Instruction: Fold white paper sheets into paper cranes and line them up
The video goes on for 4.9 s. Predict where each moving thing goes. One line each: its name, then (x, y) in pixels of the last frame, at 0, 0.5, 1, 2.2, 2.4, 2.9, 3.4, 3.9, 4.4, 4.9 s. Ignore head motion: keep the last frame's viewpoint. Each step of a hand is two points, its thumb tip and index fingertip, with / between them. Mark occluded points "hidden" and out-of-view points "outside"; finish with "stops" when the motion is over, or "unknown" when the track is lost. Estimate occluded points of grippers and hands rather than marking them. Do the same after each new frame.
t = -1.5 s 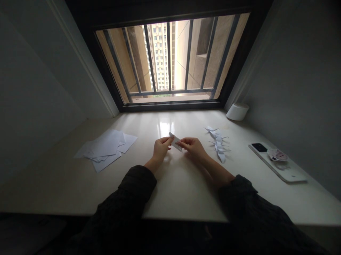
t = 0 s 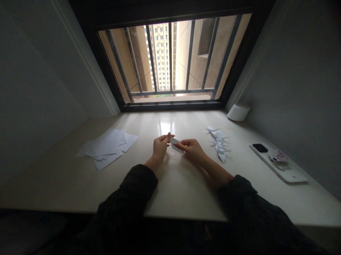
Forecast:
partly folded white paper crane: (176, 144) (177, 142) (176, 139) (166, 136) (171, 140) (174, 141) (175, 141) (180, 134) stops
left hand: (171, 133)/(174, 136) (177, 137)/(178, 140) (176, 136)/(177, 137) (165, 129)/(167, 131) (174, 135)/(173, 135) (177, 138)/(175, 135) (175, 137)/(173, 144) (177, 136)/(176, 130) (176, 137)/(177, 133) (177, 139)/(177, 135)
right hand: (175, 145)/(179, 151) (177, 142)/(184, 151) (175, 145)/(176, 146) (172, 150)/(173, 143) (177, 141)/(181, 139) (177, 144)/(178, 142) (175, 147)/(173, 143) (180, 140)/(180, 133) stops

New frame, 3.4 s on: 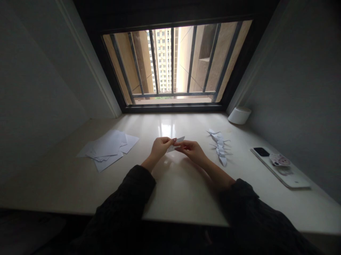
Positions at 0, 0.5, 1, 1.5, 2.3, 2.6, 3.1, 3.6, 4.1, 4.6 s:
partly folded white paper crane: (176, 143) (181, 136) (182, 138) (181, 139) (183, 138) stops
left hand: (177, 139)/(174, 146) (178, 138)/(178, 133) (177, 139)/(178, 135) (178, 142)/(178, 137) (178, 141)/(179, 139) (180, 141)/(179, 139) (179, 140)/(178, 139) (174, 136)/(172, 130) (179, 141)/(179, 139) (179, 140)/(178, 138)
right hand: (176, 149)/(174, 145) (181, 142)/(181, 135) (181, 143)/(180, 135) (181, 144)/(180, 136) (182, 142)/(182, 139) (183, 141)/(183, 139) (182, 140)/(183, 138) (186, 138)/(186, 136) (183, 141)/(183, 137) (184, 140)/(184, 136)

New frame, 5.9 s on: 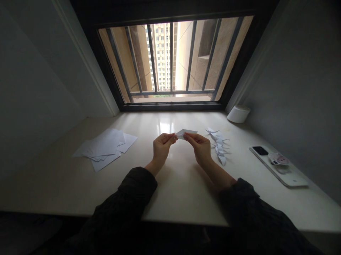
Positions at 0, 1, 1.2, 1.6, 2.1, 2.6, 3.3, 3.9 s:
left hand: (177, 137)/(174, 135) (176, 137)/(173, 130) (174, 136)/(171, 128) (181, 140)/(179, 139) stops
right hand: (185, 137)/(186, 133) (185, 138)/(186, 134) (185, 137)/(187, 134) (184, 138)/(185, 134) (183, 139)/(184, 134) (185, 137)/(186, 133) (184, 137)/(184, 133) (187, 136)/(195, 141)

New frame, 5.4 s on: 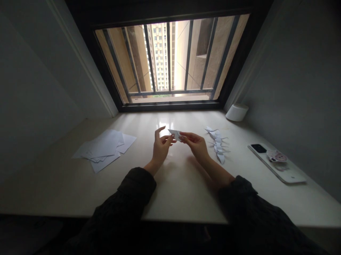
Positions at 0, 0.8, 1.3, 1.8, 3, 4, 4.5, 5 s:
left hand: (174, 136)/(167, 127) (177, 139)/(178, 134) (179, 141)/(179, 135) (178, 139)/(178, 136) (175, 137)/(174, 135) stops

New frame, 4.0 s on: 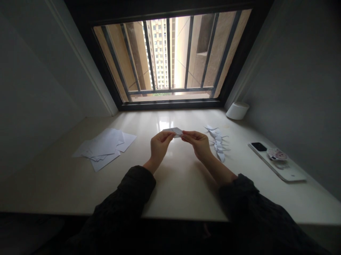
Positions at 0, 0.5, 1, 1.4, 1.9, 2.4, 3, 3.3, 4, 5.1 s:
left hand: (175, 136)/(174, 134) (175, 136)/(175, 134) (176, 136)/(174, 135) (176, 137)/(174, 136) (175, 136)/(173, 136) (175, 136)/(166, 136) (175, 136)/(164, 135) (175, 136)/(164, 135) (178, 138)/(164, 133) (173, 134)/(165, 129)
right hand: (183, 136)/(184, 132) (183, 137)/(183, 133) (183, 137)/(183, 133) (183, 137)/(183, 133) (183, 137)/(183, 133) (183, 136)/(184, 132) (181, 137)/(182, 131) (181, 138)/(182, 129) (181, 135)/(180, 137) (181, 134)/(177, 139)

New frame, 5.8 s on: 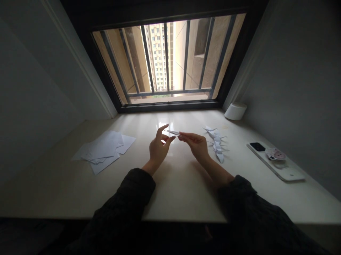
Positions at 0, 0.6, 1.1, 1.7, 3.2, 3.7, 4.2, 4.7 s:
left hand: (175, 139)/(168, 126) (175, 140)/(176, 136) stops

